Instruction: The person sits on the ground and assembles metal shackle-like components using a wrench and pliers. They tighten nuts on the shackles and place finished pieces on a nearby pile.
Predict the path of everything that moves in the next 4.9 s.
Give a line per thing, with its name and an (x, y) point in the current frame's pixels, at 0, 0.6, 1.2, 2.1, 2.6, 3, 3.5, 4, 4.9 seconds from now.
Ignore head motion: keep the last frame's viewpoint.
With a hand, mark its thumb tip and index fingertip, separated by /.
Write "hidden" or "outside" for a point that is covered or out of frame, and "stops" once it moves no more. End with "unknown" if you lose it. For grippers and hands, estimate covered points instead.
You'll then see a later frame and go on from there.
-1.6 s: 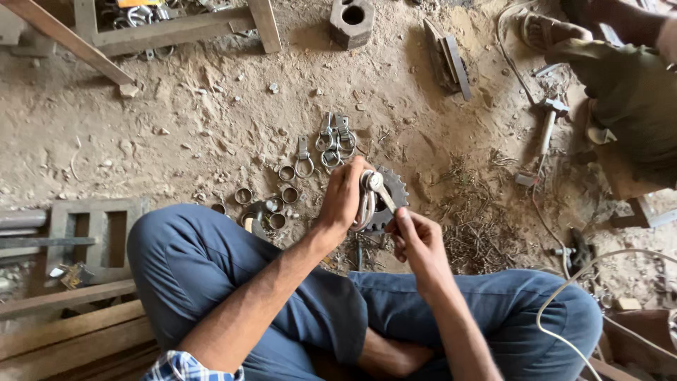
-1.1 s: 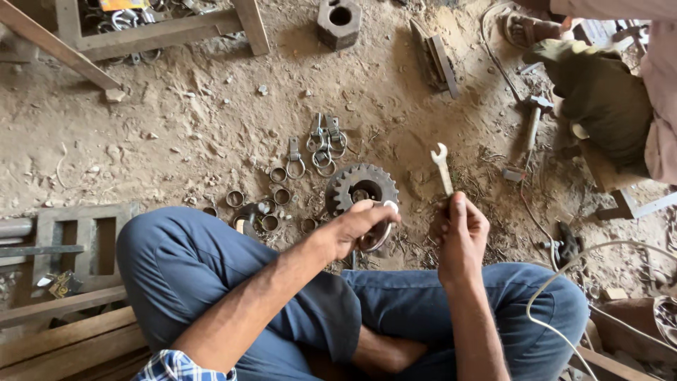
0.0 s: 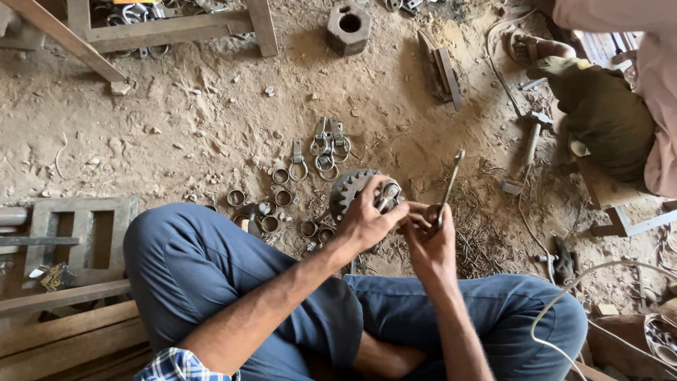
silver open-ended wrench: (447, 194) (455, 187) (447, 198) (429, 232) (425, 212) (470, 220) (443, 240) (448, 217) (438, 236)
steel shackle with bolted flat tab: (390, 198) (404, 211) (395, 207) (397, 224) (386, 193) (392, 219) (410, 276) (414, 247) (397, 254)
left hand: (404, 208)/(392, 193) (392, 216)/(389, 207) (381, 214)/(383, 212) (383, 226)/(385, 215) (378, 200)/(382, 197) (382, 221)/(384, 227) (396, 280)/(399, 275) (403, 263)/(420, 250) (386, 263)/(386, 251)
right hand: (405, 221)/(417, 209) (415, 217)/(426, 204) (453, 214)/(444, 201) (444, 230)/(444, 221) (435, 213)/(436, 221) (484, 219)/(487, 207) (465, 204)/(452, 216) (467, 193)/(455, 202) (456, 206)/(452, 223)

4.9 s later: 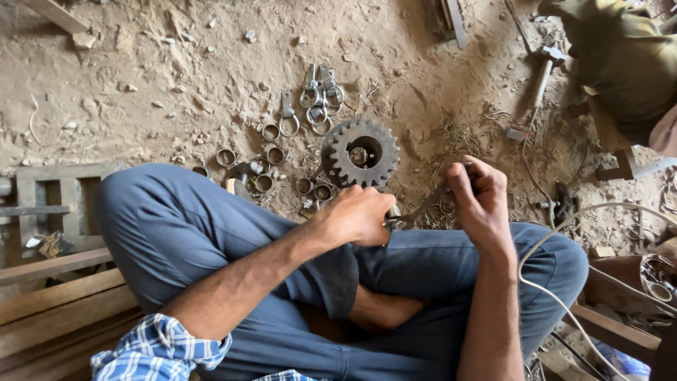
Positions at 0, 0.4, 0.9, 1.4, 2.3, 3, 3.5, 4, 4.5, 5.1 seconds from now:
silver open-ended wrench: (434, 198) (431, 197) (429, 166) (466, 163) (401, 213) (411, 214) (444, 196) (434, 161) (446, 170) (394, 154)
steel shackle with bolted flat tab: (391, 218) (398, 218) (383, 165) (383, 187) (382, 241) (396, 239) (412, 217) (390, 170) (391, 177) (316, 129)
left hand: (379, 228)/(379, 216) (389, 228)/(394, 219) (373, 180)/(377, 173) (368, 194)/(371, 188) (367, 244)/(370, 239) (372, 245)/(382, 235) (397, 227)/(404, 222) (390, 191)/(393, 180) (381, 190)/(388, 186) (332, 120)/(330, 122)
right hand: (453, 165)/(450, 183) (452, 168)/(444, 179) (475, 153)/(453, 161) (467, 169)/(462, 163) (402, 175)/(401, 191) (414, 178)/(412, 187) (479, 152)/(458, 172) (481, 146)/(458, 151) (499, 151)/(480, 153) (419, 160)/(416, 144)

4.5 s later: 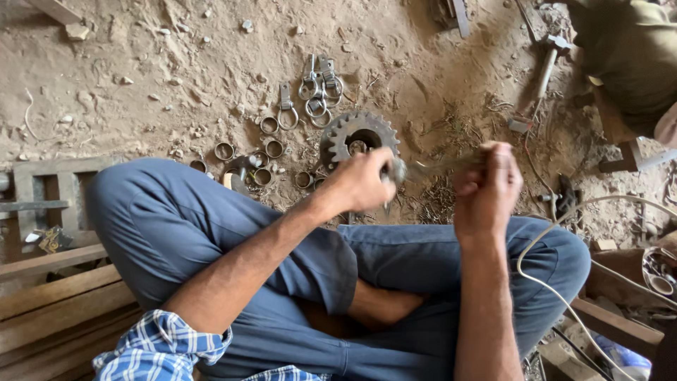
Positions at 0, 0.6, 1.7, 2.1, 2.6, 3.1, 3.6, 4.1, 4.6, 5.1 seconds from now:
silver open-ended wrench: (450, 164) (397, 148) (385, 158) (380, 161) (382, 160) stops
steel shackle with bolted flat tab: (394, 171) (319, 122) (373, 138) (446, 144) (480, 150) (528, 165) (465, 147) (462, 148) (531, 155) (452, 145)
left hand: (383, 184)/(390, 180) (334, 112)/(333, 115) (378, 128)/(394, 141) (371, 132)/(388, 142) (367, 123)/(382, 133) (347, 112)/(367, 122) stops
right hand: (504, 145)/(484, 148) (422, 154)/(419, 138) (375, 171)/(367, 158) (482, 165)/(451, 181) (491, 165)/(468, 180) (547, 186)/(519, 187) (496, 163)/(466, 176) (487, 166)/(461, 175) (556, 180)/(525, 180) (485, 161)/(460, 177)

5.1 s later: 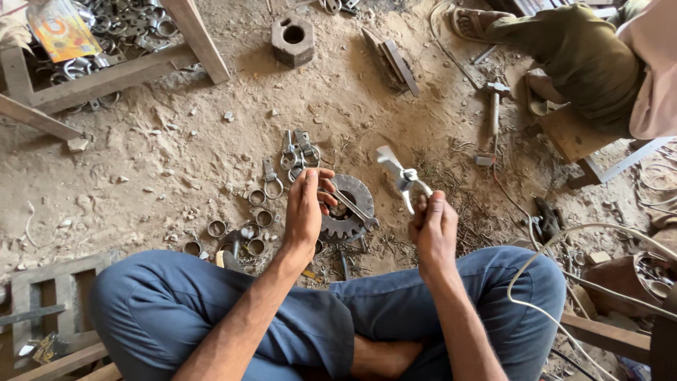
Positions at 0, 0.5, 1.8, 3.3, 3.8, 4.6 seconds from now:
steel shackle with bolted flat tab: (409, 184) (459, 187) (479, 184) (376, 202) (371, 197) (431, 182)
left hand: (311, 172)/(331, 178) (312, 172)/(332, 178) (305, 170)/(327, 175) (355, 189)/(363, 184) (361, 205)/(354, 182) (344, 192)/(343, 184)
right hand: (441, 193)/(423, 211) (478, 192)/(456, 203) (504, 196)/(482, 203) (409, 203)/(406, 233) (398, 207)/(373, 217) (441, 193)/(433, 213)

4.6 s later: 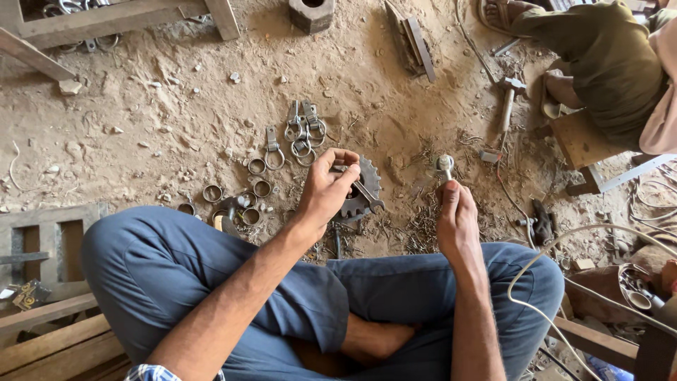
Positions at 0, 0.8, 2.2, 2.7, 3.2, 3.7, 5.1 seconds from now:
steel shackle with bolted flat tab: (446, 169) (464, 174) (471, 172) (444, 168) (459, 166) (495, 162) (442, 167)
left hand: (357, 169)/(356, 161) (352, 162)/(354, 157) (346, 162)/(346, 156) stops
right hand: (456, 182)/(443, 201) (487, 184)/(458, 192) (490, 179)/(483, 173) (465, 180)/(458, 169) (470, 179)/(466, 166) (506, 178)/(503, 166) (460, 176)/(451, 166)

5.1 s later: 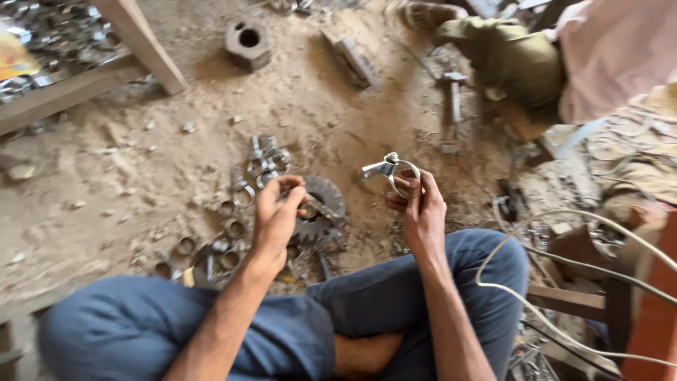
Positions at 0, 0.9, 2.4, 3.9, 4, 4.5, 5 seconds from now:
silver open-ended wrench: (319, 207) (316, 209) (371, 221) (335, 210) (333, 210) (333, 210) hidden
steel shackle with bolted flat tab: (397, 173) (269, 210) (332, 249) (293, 192) (292, 190) (295, 193) (308, 199)
left hand: (303, 189)/(303, 183) (266, 188)/(274, 202) (340, 211)/(341, 239) (285, 179)/(284, 172) (288, 181)/(296, 174) (302, 183)/(303, 184) (313, 193)/(308, 183)
right hand: (414, 178)/(406, 169) (333, 223)/(332, 198) (393, 208)/(384, 213) (345, 219)/(354, 189) (342, 223)/(355, 187) (340, 222)/(355, 184) (348, 200)/(351, 177)

